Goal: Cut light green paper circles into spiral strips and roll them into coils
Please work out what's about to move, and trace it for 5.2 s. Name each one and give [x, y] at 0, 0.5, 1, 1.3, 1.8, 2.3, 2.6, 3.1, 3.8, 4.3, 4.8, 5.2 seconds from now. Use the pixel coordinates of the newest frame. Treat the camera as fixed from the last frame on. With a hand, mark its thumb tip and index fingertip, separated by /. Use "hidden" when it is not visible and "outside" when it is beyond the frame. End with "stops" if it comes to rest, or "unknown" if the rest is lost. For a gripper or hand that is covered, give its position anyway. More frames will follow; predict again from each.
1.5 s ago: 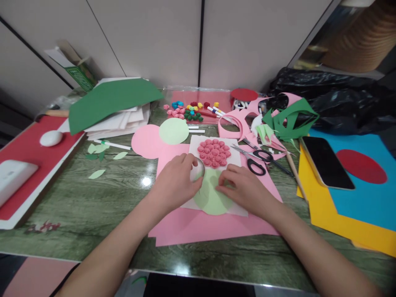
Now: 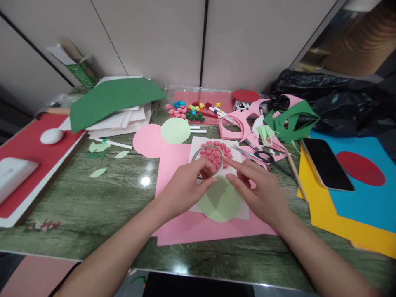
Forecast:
thin roll of clear tape: [207, 162] [206, 160] [208, 163] [205, 162] [209, 162] [216, 168] [185, 154] stops
left hand: [214, 178]/[215, 178] [212, 177]/[218, 172] [215, 179]/[219, 172] [213, 177]/[218, 172] [216, 179]/[217, 185] [224, 188]/[225, 189] [193, 167]/[196, 165] [207, 192]/[215, 195] [206, 190]/[214, 195] [205, 190]/[213, 195] [205, 190]/[213, 195] [205, 198]/[214, 204]
right hand: [231, 174]/[222, 159] [229, 173]/[221, 168] [234, 170]/[225, 161] [227, 176]/[224, 176] [228, 179]/[227, 183] [239, 168]/[239, 172] [239, 171]/[239, 175] [223, 191]/[224, 200] [224, 191]/[223, 201] [225, 191]/[222, 199] stops

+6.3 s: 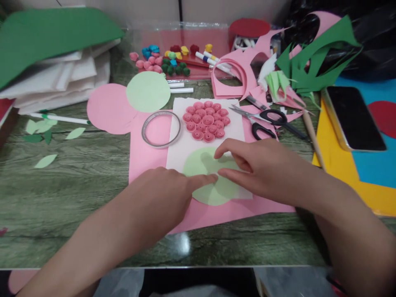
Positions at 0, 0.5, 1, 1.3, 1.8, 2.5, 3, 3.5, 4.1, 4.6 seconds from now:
light green paper spiral: [212, 176] [212, 176] [212, 176] [212, 176] [211, 172] [207, 169] [203, 180] [205, 185] stops
left hand: [177, 189]/[210, 175] [170, 193]/[214, 179] [168, 198]/[205, 174] [168, 200]/[207, 174] [197, 156]/[192, 148] [196, 154]/[195, 148] [185, 157]/[198, 149] [195, 165]/[198, 159] [193, 161]/[197, 160] [194, 158]/[199, 154]
right hand: [225, 169]/[219, 159] [221, 171]/[222, 164] [220, 171]/[222, 164] [220, 167]/[226, 162] [219, 160]/[230, 162] [233, 141]/[228, 143] [227, 155]/[222, 149] [225, 169]/[218, 156] [216, 157]/[216, 159] [214, 156]/[214, 153]

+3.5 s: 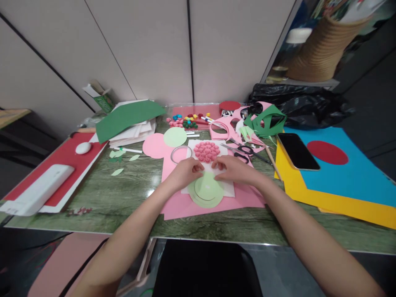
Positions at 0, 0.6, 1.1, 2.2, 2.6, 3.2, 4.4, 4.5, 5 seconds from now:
right hand: [217, 177]/[214, 170] [212, 170]/[212, 171] [211, 170]/[212, 168] [212, 172]/[210, 170] stops

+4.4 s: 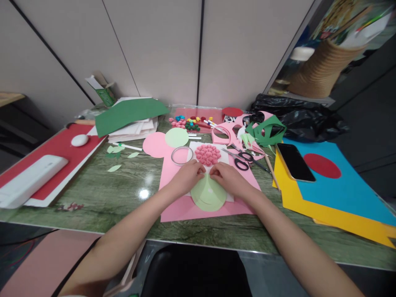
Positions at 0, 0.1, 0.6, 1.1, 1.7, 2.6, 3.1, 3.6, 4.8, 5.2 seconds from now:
pointed wooden stick: [272, 172] [272, 172] [272, 172] [272, 172] [272, 172] [271, 169] [270, 167] [271, 142] [237, 148] [237, 150]
left hand: [201, 174]/[204, 175] [201, 174]/[204, 176] [201, 174]/[204, 174] [201, 174]/[204, 176] [204, 169]/[204, 166] [207, 166]/[207, 167] [205, 165]/[203, 167] [205, 165]/[200, 167] [215, 178]/[209, 169] [217, 184]/[213, 169]
right hand: [214, 175]/[212, 177] [214, 176]/[212, 176] [214, 176]/[211, 176] [214, 177]/[211, 177] [215, 169]/[215, 172] [239, 151]/[239, 151] [266, 165]/[272, 169] [266, 145]/[265, 141] [232, 151]/[235, 153] [227, 155]/[235, 159]

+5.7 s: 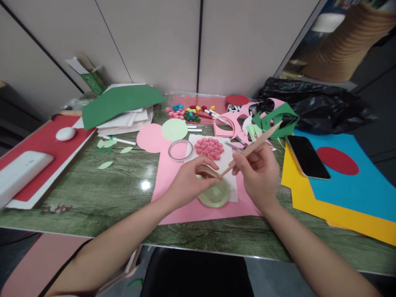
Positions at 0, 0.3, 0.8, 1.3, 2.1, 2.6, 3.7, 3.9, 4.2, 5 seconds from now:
pointed wooden stick: [251, 148] [254, 151] [249, 148] [249, 147] [282, 152] [283, 159] stops
left hand: [220, 181]/[216, 171] [220, 179]/[216, 172] [218, 174]/[217, 169] [221, 179]/[216, 170] [216, 167]/[214, 164] [213, 163]/[218, 160] [212, 164]/[212, 162] stops
right hand: [234, 154]/[247, 160] [231, 156]/[241, 153] [224, 161]/[234, 159] [223, 160]/[234, 159] [283, 164]/[288, 160] [212, 171]/[214, 166] [219, 165]/[215, 164] stops

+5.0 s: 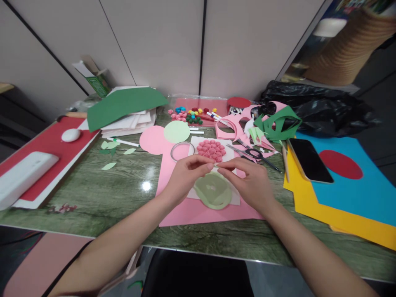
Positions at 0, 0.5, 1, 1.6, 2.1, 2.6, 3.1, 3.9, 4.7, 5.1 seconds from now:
left hand: [215, 165]/[214, 165] [216, 168]/[216, 167] [217, 168]/[217, 169] [216, 168]/[216, 167] [217, 168]/[217, 168] [217, 170]/[219, 168] [215, 175]/[222, 172] [218, 184]/[228, 179] [223, 180]/[226, 184] [218, 168]/[219, 172]
right hand: [221, 169]/[218, 170] [219, 171]/[220, 174] [218, 174]/[220, 167] [224, 167]/[218, 166] [221, 169]/[219, 168] [222, 168]/[224, 171] [220, 170]/[227, 174] [219, 174]/[230, 175] [218, 176]/[227, 179] [219, 171]/[224, 169]

